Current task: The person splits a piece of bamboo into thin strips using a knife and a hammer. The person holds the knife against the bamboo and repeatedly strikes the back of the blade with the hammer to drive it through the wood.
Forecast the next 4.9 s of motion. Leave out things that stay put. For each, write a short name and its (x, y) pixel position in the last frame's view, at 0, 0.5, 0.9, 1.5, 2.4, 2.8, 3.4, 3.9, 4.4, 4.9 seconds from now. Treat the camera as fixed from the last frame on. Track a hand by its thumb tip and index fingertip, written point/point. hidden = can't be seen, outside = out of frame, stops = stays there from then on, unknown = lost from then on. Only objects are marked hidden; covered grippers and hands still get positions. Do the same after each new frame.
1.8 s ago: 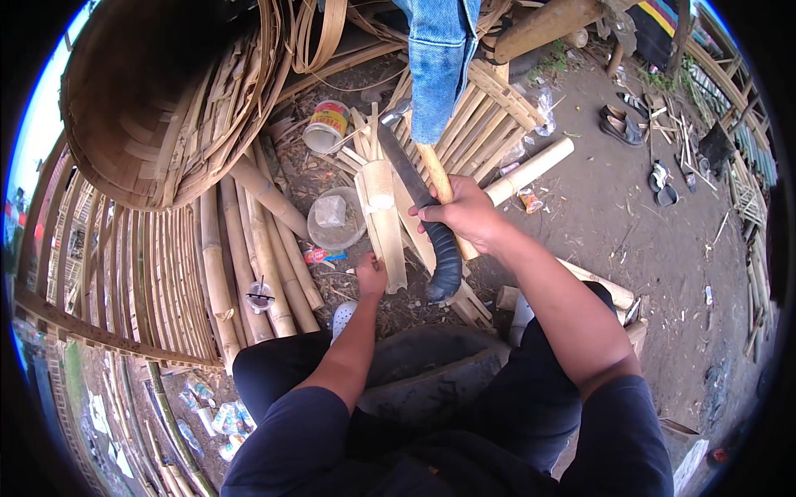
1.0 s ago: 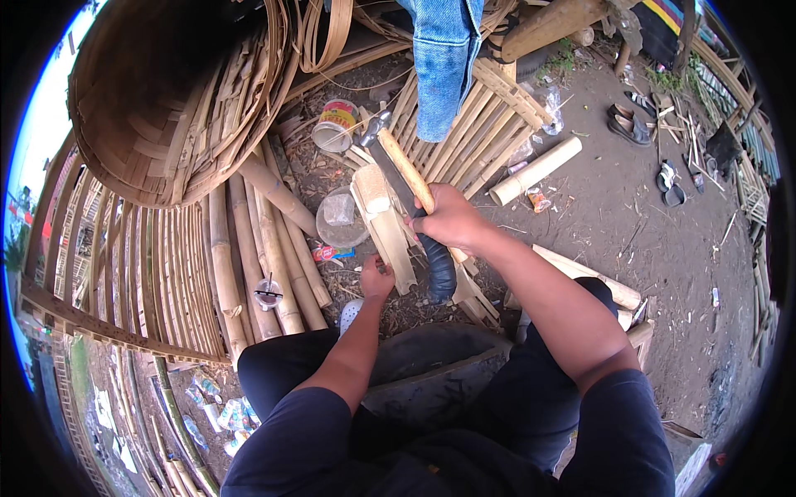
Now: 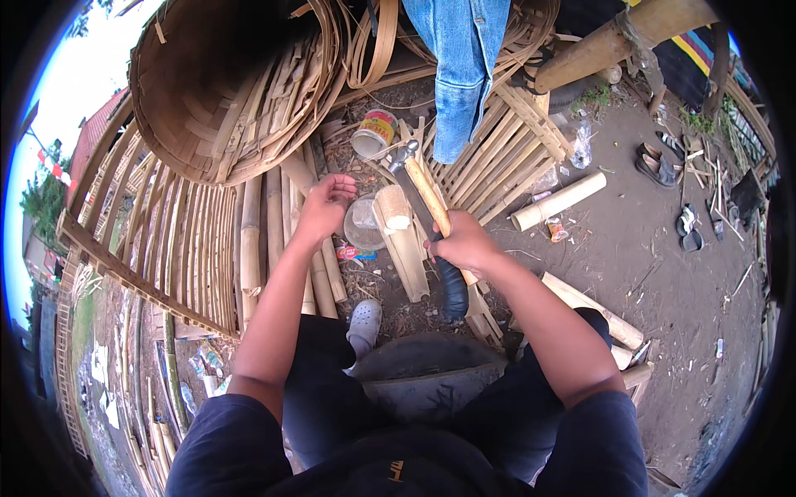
wooden-handled hammer: (430, 203) (437, 209) (443, 203) (448, 206) (434, 217) (433, 215) (429, 215) (423, 214) (414, 221) (412, 222)
long knife with black handle: (432, 232) (438, 238) (442, 237) (444, 238) (438, 249) (438, 249) (437, 248) (434, 246) (434, 254) (423, 252)
left hand: (345, 199)/(352, 185) (389, 210)/(380, 191) (379, 216)/(380, 196) (380, 219)/(382, 204) (396, 219)/(372, 213) (397, 218)/(373, 213) (399, 219)/(374, 210) (402, 213)/(374, 214) (395, 217)/(370, 219) (420, 247)/(437, 269)
right hand: (432, 247)/(435, 237) (448, 263)/(449, 249) (449, 262)/(453, 244) (451, 262)/(456, 243) (446, 269)/(447, 255) (446, 267)/(447, 254) (445, 266)/(447, 252) (442, 263)/(445, 250) (439, 267)/(441, 254) (424, 271)/(431, 257)

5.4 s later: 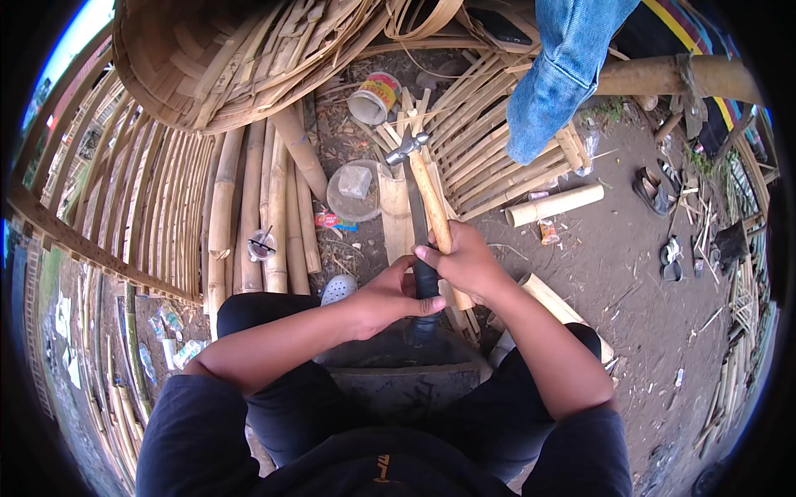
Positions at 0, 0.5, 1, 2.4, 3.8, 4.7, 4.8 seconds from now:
wooden-handled hammer: (432, 205) (472, 163) (452, 165) (464, 170) (467, 168) (478, 158) (461, 191)
long knife with black handle: (420, 239) (410, 240) (391, 235) (389, 242) (375, 231) (353, 222) (358, 221)
partly split bamboo section: (397, 219) (412, 220) (410, 228) (411, 233) (401, 225) (386, 227) (391, 228)
left hand: (442, 294)/(438, 267) (409, 295)/(410, 287) (396, 282)/(394, 290) (381, 274)/(378, 294) (369, 253)/(354, 277) (345, 242)/(324, 273) (353, 243)/(334, 270)
right hand: (420, 250)/(432, 249) (447, 205)/(465, 201) (423, 207)/(440, 200) (433, 205)/(449, 198) (455, 191)/(472, 203) (481, 197)/(494, 210) (473, 217)/(488, 226)

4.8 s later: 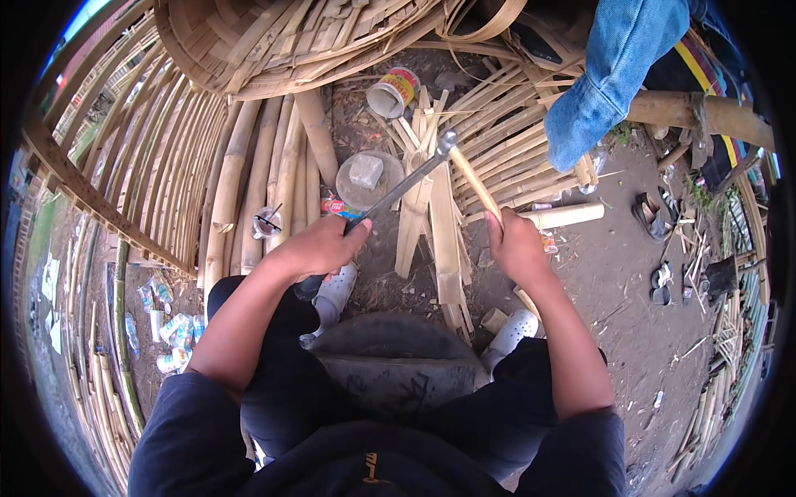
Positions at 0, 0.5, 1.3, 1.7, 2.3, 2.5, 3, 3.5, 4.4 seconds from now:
wooden-handled hammer: (480, 190) (489, 190) (508, 167) (477, 204) (478, 201) (496, 178) (473, 175) (484, 160) (490, 158)
long knife with black handle: (379, 206) (385, 222) (379, 226) (370, 219) (375, 214) (371, 205) (376, 217) (373, 223) (369, 230)
partly split bamboo section: (412, 216) (411, 221) (410, 221) (406, 220) (412, 217) (406, 215) (406, 225) (402, 232) (397, 231)
left hand: (373, 227)/(349, 252) (376, 244)/(347, 272) (370, 243)/(342, 272) (354, 263)/(338, 265) (347, 249)/(325, 248) (345, 246)/(323, 247) (340, 255)/(327, 250) (331, 262)/(323, 249) (325, 267)/(318, 253)
right hand: (489, 216)/(502, 226) (494, 222)/(506, 233) (504, 206)/(512, 221) (485, 226)/(498, 235) (481, 238)/(488, 254) (493, 214)/(499, 236) (482, 205)/(491, 234) (490, 192)/(496, 233) (497, 192)/(495, 228)

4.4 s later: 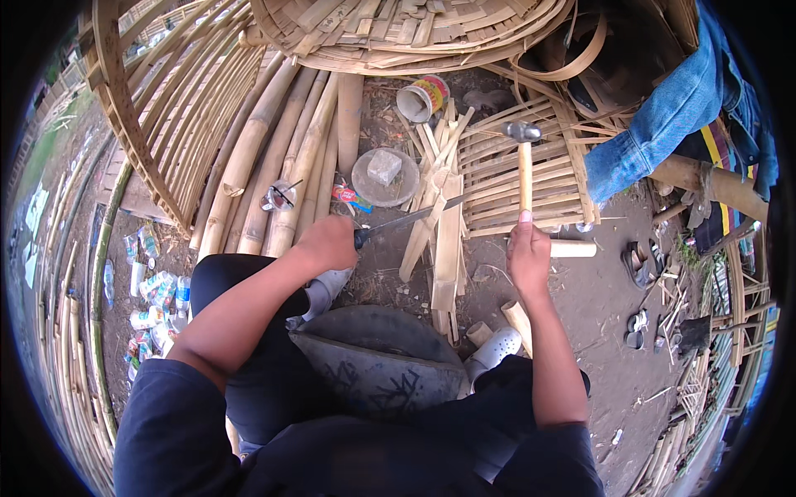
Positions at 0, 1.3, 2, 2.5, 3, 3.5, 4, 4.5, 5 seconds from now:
wooden-handled hammer: (525, 183) (473, 238) (488, 202) (487, 194) (486, 212) (470, 210) (444, 280) (483, 224) (510, 210)
long knife with black handle: (396, 224) (393, 221) (388, 225) (397, 233) (386, 221) (397, 235) (367, 228) (383, 236) (395, 266)
partly split bamboo section: (423, 230) (421, 218) (419, 220) (425, 226) (412, 213) (425, 221) (397, 206) (414, 221) (443, 266)
left hand: (346, 250)/(340, 235) (351, 245)/(346, 235) (341, 250)/(336, 244) (349, 259)/(345, 252) (340, 248)/(337, 244) (352, 259)/(347, 252) (339, 258)/(331, 252) (354, 271)/(334, 263) (352, 267)/(351, 259)
right hand: (526, 214)/(514, 245) (481, 248)/(482, 271) (487, 223)/(483, 244) (489, 216)/(484, 242) (487, 235)/(481, 258) (475, 227)/(475, 254) (447, 286)/(453, 305) (483, 241)/(474, 263) (473, 232)/(479, 231)

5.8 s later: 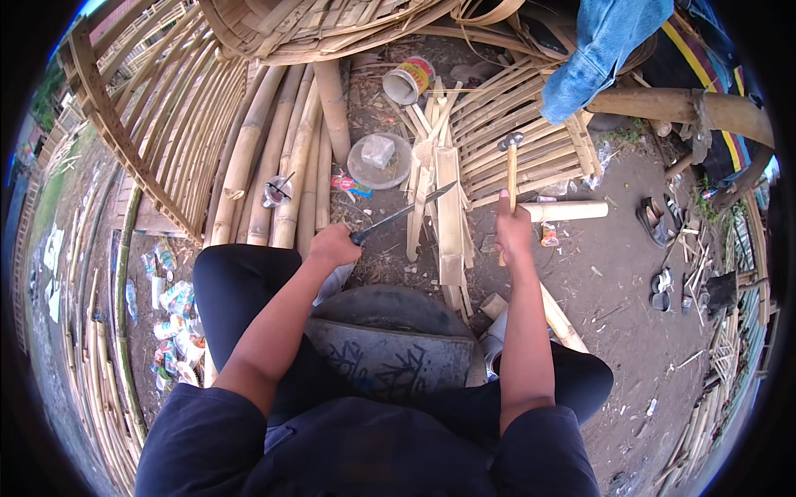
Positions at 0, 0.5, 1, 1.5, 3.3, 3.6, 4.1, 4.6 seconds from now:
wooden-handled hammer: (512, 186) (464, 217) (520, 190) (458, 217) (460, 238) (463, 212) (526, 177) (451, 216)
long knife with black handle: (391, 219) (389, 221) (396, 222) (388, 223) (394, 238) (400, 232) (391, 227) (385, 228)
partly split bamboo section: (418, 201) (419, 202) (424, 206) (415, 202) (430, 220) (423, 208) (410, 197) (395, 194)
left hand: (352, 248)/(347, 241) (357, 247)/(349, 242) (359, 248)/(353, 241) (353, 252)/(345, 244) (369, 255)/(362, 249) (369, 261)/(361, 254) (364, 260)/(357, 255) (358, 260)/(348, 254)
right hand: (502, 193)/(498, 217) (465, 236)/(470, 247) (499, 210)/(498, 223) (460, 238)/(468, 250) (462, 242)/(470, 252) (465, 234)/(472, 246) (493, 196)/(488, 205) (455, 236)/(464, 247)

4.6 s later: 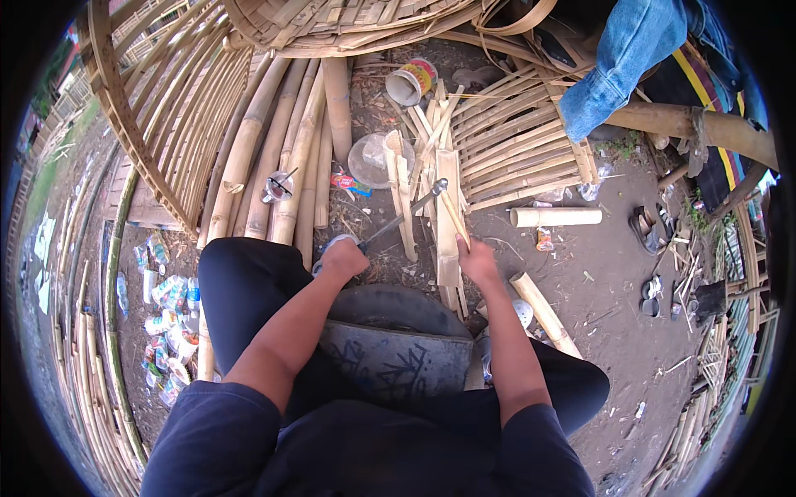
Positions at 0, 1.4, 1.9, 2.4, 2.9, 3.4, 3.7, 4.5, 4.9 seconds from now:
wooden-handled hammer: (454, 217) (473, 194) (454, 257) (461, 216) (458, 247) (453, 214) (440, 219) (455, 167) (435, 241)
long knife with black handle: (388, 227) (399, 240) (395, 243) (401, 243) (395, 252) (390, 219) (384, 217) (385, 219) (382, 224)
partly split bamboo section: (399, 194) (415, 203) (405, 200) (415, 202) (437, 224) (424, 186) (389, 172) stops
left hand: (361, 258)/(350, 252) (376, 268)/(360, 265) (371, 270)/(358, 266) (379, 270)/(364, 269) (369, 265)/(362, 259) (366, 236)/(359, 229) (363, 243)/(351, 237) stops
right hand: (458, 238)/(465, 249) (472, 220)/(475, 235) (457, 273)/(466, 281) (461, 237)/(468, 250) (461, 260)/(467, 271) (456, 231)/(460, 246) (444, 235)/(449, 249) (449, 191)/(453, 206) (438, 252)/(446, 265)

